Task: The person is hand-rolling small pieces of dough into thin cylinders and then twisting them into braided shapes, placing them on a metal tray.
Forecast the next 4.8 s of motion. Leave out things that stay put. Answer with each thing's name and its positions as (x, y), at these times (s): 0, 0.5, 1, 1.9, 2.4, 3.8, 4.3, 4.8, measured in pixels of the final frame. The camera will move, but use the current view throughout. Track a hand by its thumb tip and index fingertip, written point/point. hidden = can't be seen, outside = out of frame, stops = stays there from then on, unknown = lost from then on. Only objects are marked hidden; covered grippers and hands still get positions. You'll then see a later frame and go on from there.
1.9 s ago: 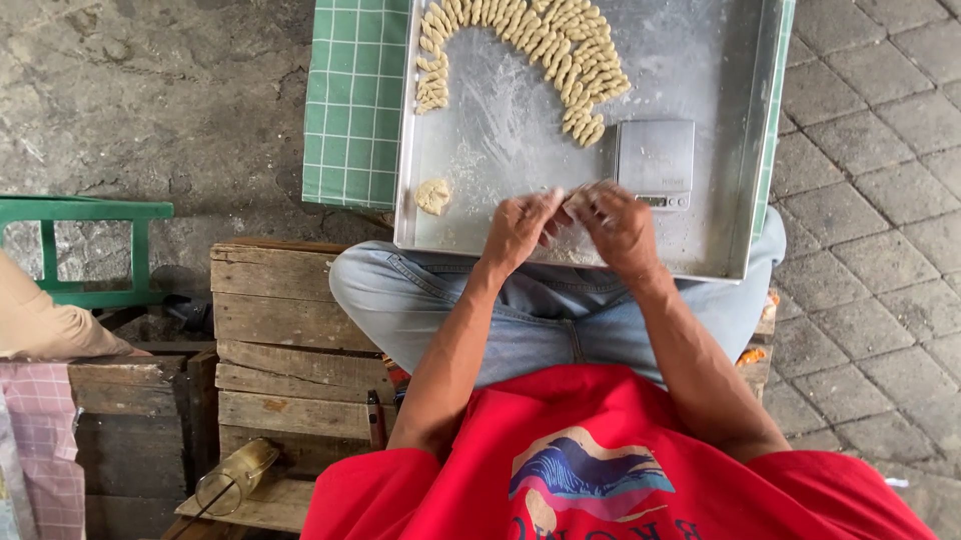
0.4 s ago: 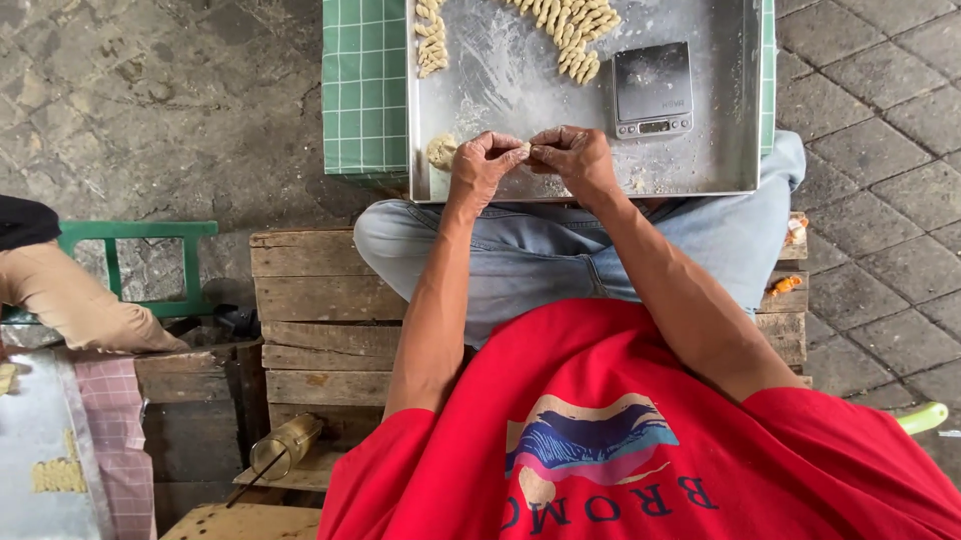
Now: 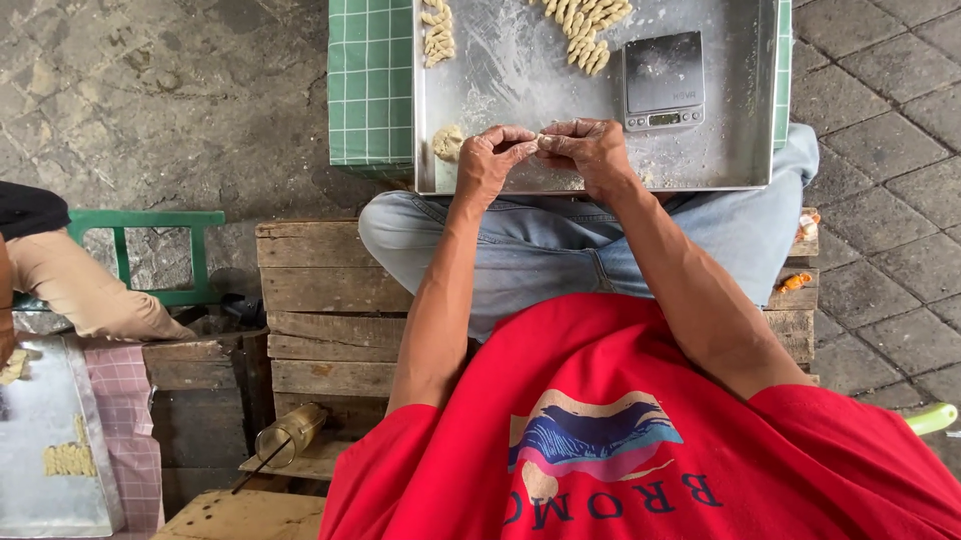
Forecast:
left hand: (539, 145)/(534, 135) (528, 140)/(525, 140) (529, 142)/(534, 143) (545, 141)/(547, 149) (554, 129)/(558, 153) (505, 115)/(511, 97) (487, 119)/(489, 98) (484, 120)/(483, 100)
right hand: (540, 140)/(544, 133) (532, 144)/(541, 134) (532, 142)/(540, 133) (532, 154)/(542, 145) (532, 146)/(540, 135) (506, 116)/(505, 64) (449, 32)/outside (472, 96)/(480, 44)

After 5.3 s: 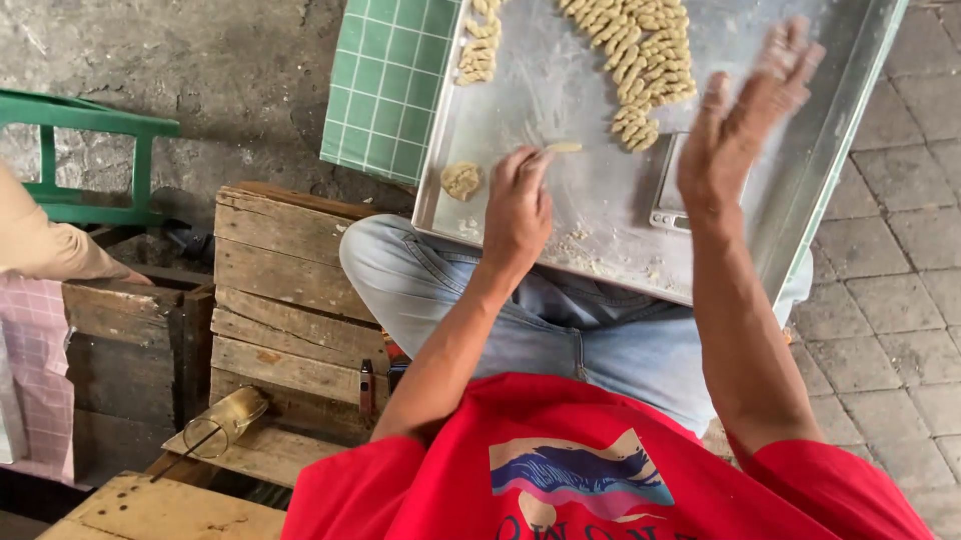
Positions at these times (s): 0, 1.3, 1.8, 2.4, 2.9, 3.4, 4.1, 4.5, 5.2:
left hand: (539, 188)/(549, 148) (610, 51)/outside (620, 111)/(568, 46) (611, 107)/(572, 41) (616, 140)/(568, 87) (606, 53)/outside (627, 113)/(595, 60) (617, 87)/(594, 32) (613, 113)/(604, 50)
right hand: (724, 77)/(786, 23) (806, 162)/(871, 148) (784, 170)/(856, 159) stops

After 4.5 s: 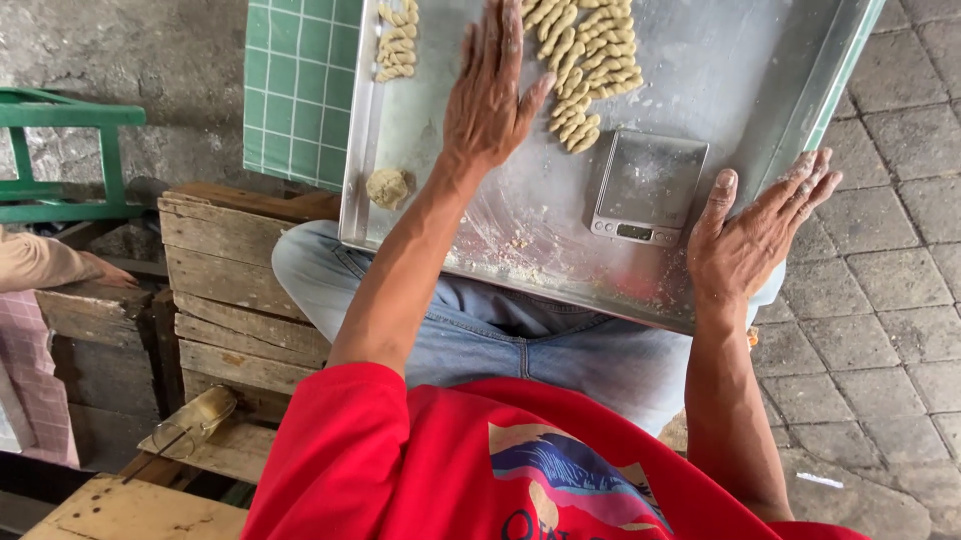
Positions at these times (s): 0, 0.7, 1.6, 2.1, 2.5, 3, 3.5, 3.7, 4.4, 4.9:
small dough strip: hidden hidden (509, 156) (526, 194) (504, 208) (511, 200) (513, 203) (510, 202) (504, 204) (493, 204)
left hand: (546, 78)/(514, 15) (510, 131)/(504, 50) (502, 171)/(498, 159) (512, 219)/(514, 207) (497, 215)/(495, 203) (508, 214)/(509, 200) (507, 213)/(509, 199) (508, 215)/(514, 200) (498, 207)/(501, 200) (493, 206)/(493, 195)
right hand: (729, 176)/(814, 156) (733, 180)/(816, 160) (670, 204)/(664, 210) (528, 204)/(534, 201) (514, 215)/(519, 210) (519, 214)/(522, 208) (522, 211)/(525, 210) (517, 212)/(520, 209) (512, 214)/(514, 202) (500, 225)/(502, 203)

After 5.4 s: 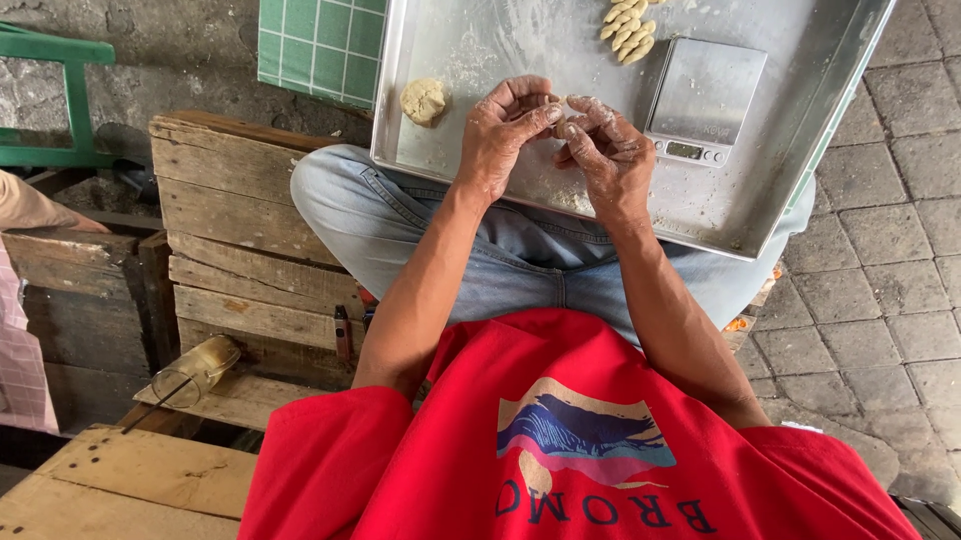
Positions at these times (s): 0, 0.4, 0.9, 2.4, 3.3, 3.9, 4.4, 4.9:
round lump of dough: (425, 100) (425, 100) (425, 100) (425, 100) (482, 119) (519, 143) (526, 153) (527, 145)
left hand: (555, 108)/(550, 86) (547, 110)/(554, 90) (544, 107)/(550, 89) outside (489, 133)/(482, 95) (515, 140)/(512, 122) (515, 123)/(508, 168) (513, 120)/(502, 88)
right hand: (569, 128)/(571, 102) (568, 127)/(566, 99) (580, 118)/(582, 115) (610, 106)/(603, 105) (544, 143)/(557, 116) (518, 162)/(541, 144) (513, 159)/(536, 139) (528, 135)/(524, 146)

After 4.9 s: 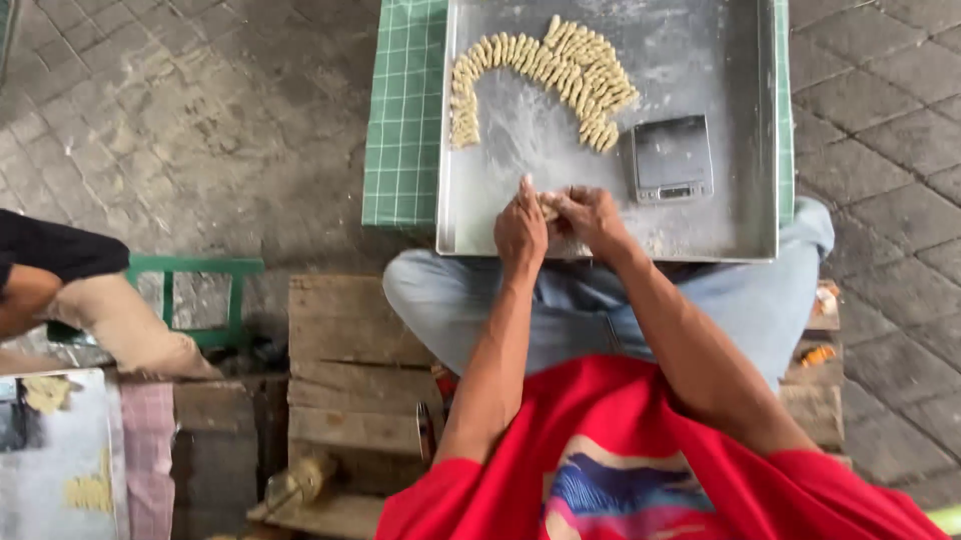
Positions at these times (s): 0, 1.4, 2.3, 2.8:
round lump of dough: (547, 208) (559, 185) (543, 195) (559, 201)
left hand: (533, 197)/(521, 180) (557, 180)/(551, 175) (552, 183)/(548, 180) (545, 164)/(569, 224)
right hand: (542, 194)/(543, 206) (548, 199)/(558, 164) (535, 211)/(548, 179) (546, 204)/(552, 192)

